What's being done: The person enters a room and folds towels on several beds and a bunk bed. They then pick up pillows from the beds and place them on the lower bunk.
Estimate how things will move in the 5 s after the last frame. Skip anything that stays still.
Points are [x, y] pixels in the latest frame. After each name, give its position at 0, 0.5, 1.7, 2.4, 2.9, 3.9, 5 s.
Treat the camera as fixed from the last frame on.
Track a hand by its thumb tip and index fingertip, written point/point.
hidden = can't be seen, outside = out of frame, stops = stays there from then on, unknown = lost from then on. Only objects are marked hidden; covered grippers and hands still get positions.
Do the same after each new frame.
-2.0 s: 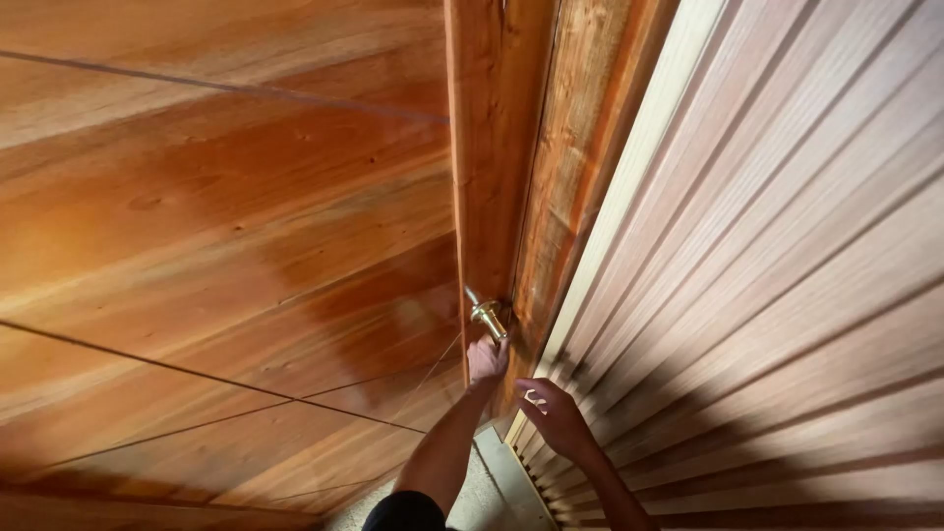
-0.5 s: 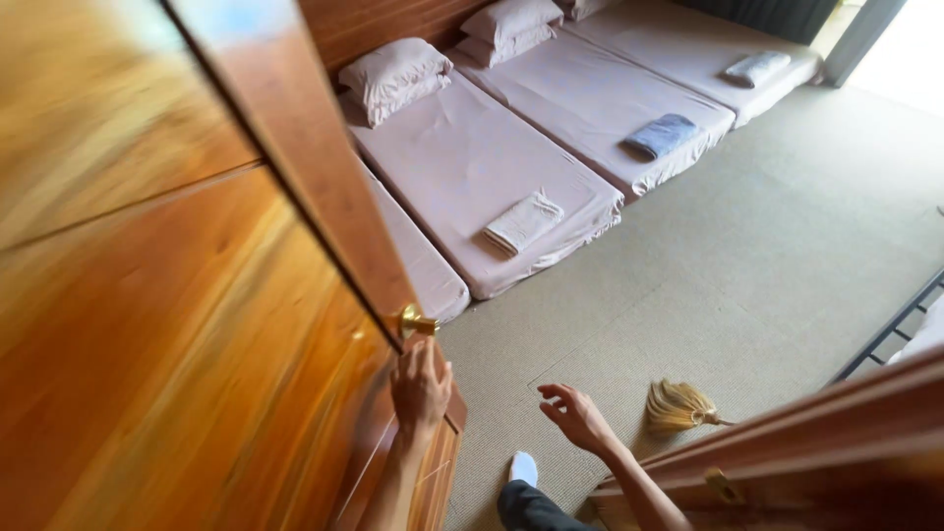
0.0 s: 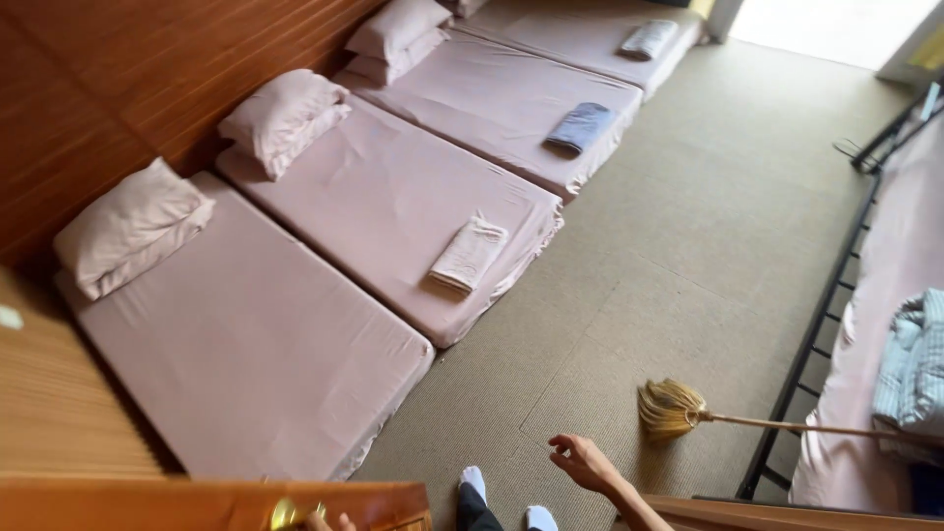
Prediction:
right hand: [549, 454]/[548, 440] [551, 423]/[557, 420] [713, 170]/[714, 176] [790, 48]/[791, 55] outside outside outside

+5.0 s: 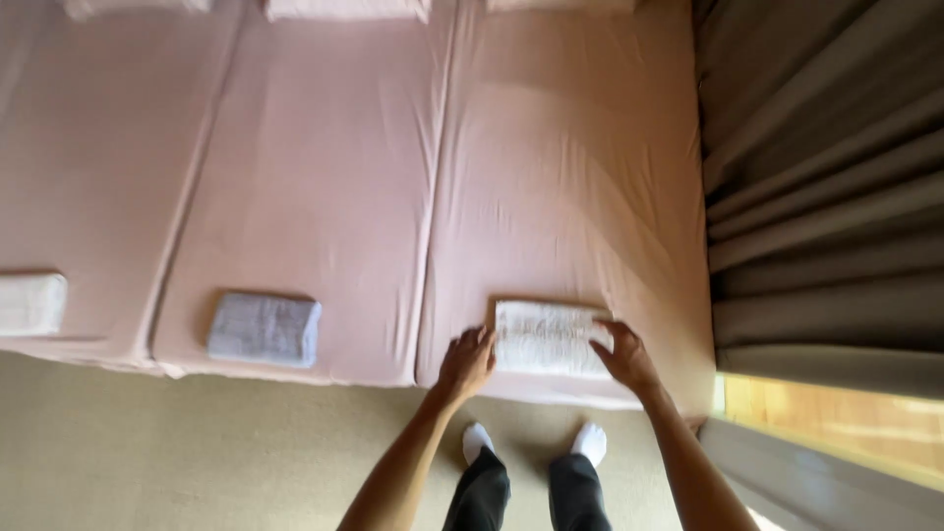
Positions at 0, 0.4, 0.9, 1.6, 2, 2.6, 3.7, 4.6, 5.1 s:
white patterned towel: [550, 339] [550, 339] [562, 325] [442, 415] outside outside outside outside outside
left hand: [492, 356]/[493, 328] [528, 361]/[530, 333] [527, 335]/[535, 320] [407, 488]/[384, 433] outside outside outside outside outside
right hand: [591, 340]/[597, 317] [576, 356]/[581, 328] [588, 336]/[578, 314] [502, 436]/[450, 384] outside outside outside outside outside

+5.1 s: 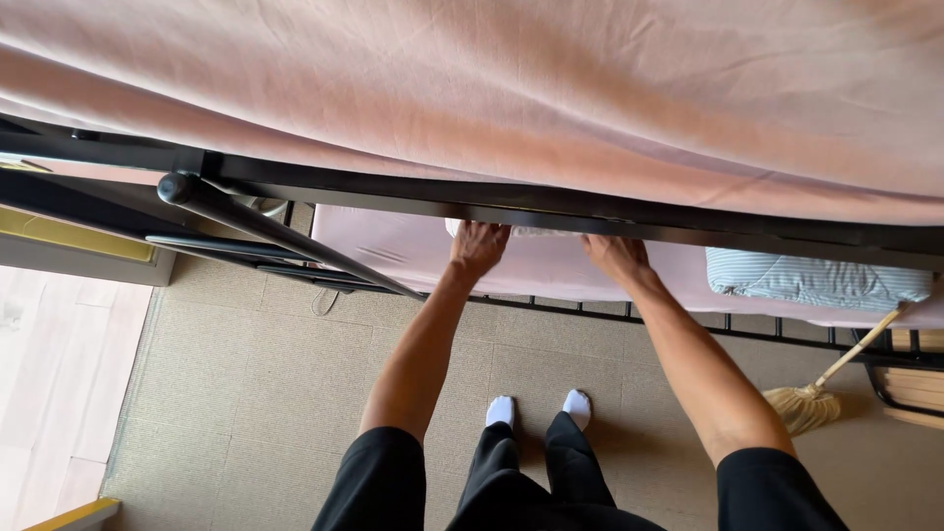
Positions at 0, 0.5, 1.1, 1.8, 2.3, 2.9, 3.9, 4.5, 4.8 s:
white patterned towel: [531, 230] [555, 253] stops
left hand: [502, 232]/[506, 209] [505, 311]/[509, 277] [695, 522]/[733, 522] outside outside outside outside outside outside
right hand: [587, 245]/[589, 227] [605, 316]/[605, 280] outside outside outside outside outside outside outside

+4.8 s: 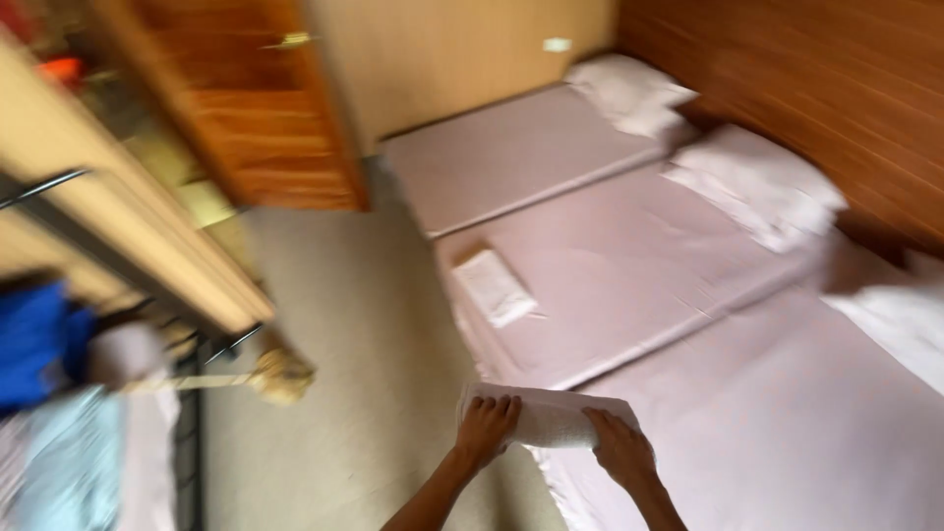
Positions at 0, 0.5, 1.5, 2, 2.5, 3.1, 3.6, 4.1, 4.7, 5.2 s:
blue towel: [550, 417] [266, 521] outside outside outside outside outside outside hidden hidden
left hand: [505, 436]/[511, 397] outside outside outside outside [275, 528]/[252, 492] [412, 417]/[393, 384] [359, 380]/[344, 364] [352, 314]/[349, 309] [376, 234]/[379, 235]
right hand: [591, 439]/[582, 402] [262, 514]/[219, 516] outside outside outside [347, 505]/[323, 471] [503, 398]/[488, 361] [450, 345]/[443, 317] [434, 301]/[437, 297] [456, 289]/[465, 296]

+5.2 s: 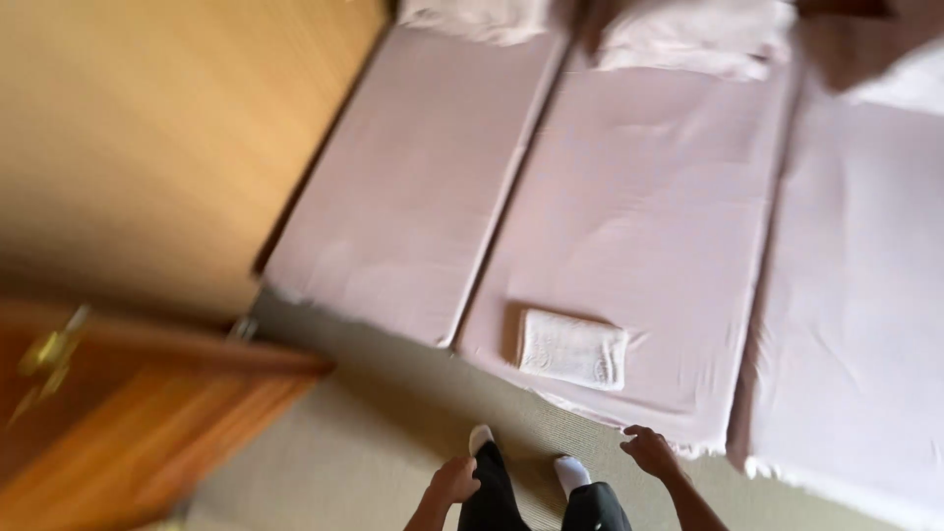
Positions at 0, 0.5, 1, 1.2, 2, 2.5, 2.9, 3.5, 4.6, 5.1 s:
pale pink towel: [572, 350] [572, 350] [572, 350] [566, 344] [564, 349] [564, 359] [595, 370] outside outside outside
left hand: [476, 478]/[471, 467] [507, 384]/[507, 375] [531, 391]/[546, 375] [530, 382]/[546, 351] [537, 350]/[549, 327] [528, 342]/[531, 337] [550, 349]/[564, 344] [651, 451]/[670, 462] outside outside
right hand: [616, 442]/[621, 432] [580, 437]/[586, 424] [584, 404]/[580, 375] [575, 396]/[575, 359] [584, 361]/[591, 332] [588, 365]/[589, 348] [615, 409]/[622, 386] outside outside outside

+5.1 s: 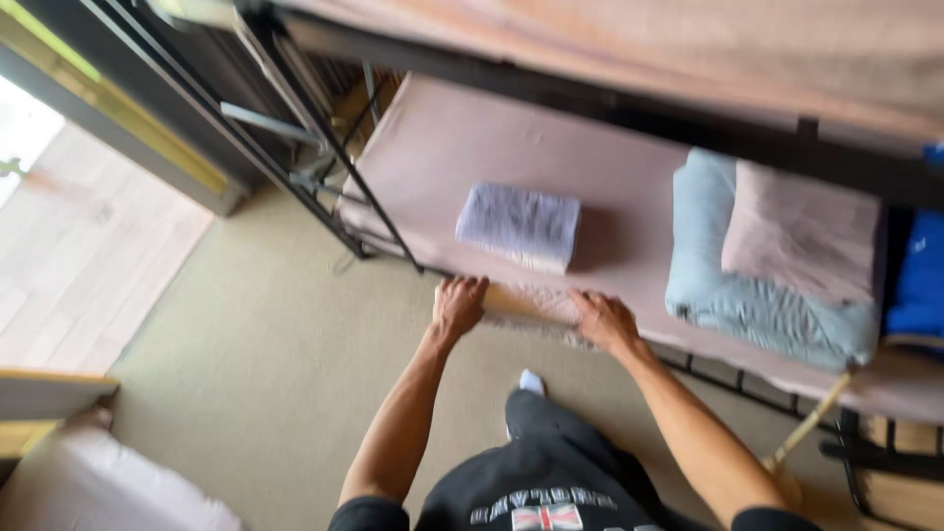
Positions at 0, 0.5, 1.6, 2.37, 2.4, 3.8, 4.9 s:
pale pink towel: [531, 310] [513, 258] [503, 194] [398, 217] [398, 217] hidden hidden
left hand: [476, 310]/[483, 287] [471, 257]/[480, 239] [461, 199]/[467, 187] [301, 411]/[292, 409] [299, 425]/[290, 424] outside outside
right hand: [592, 325]/[572, 294] [567, 288]/[562, 254] [568, 235]/[571, 197] [333, 336]/[316, 332] [327, 347]/[311, 345] outside outside

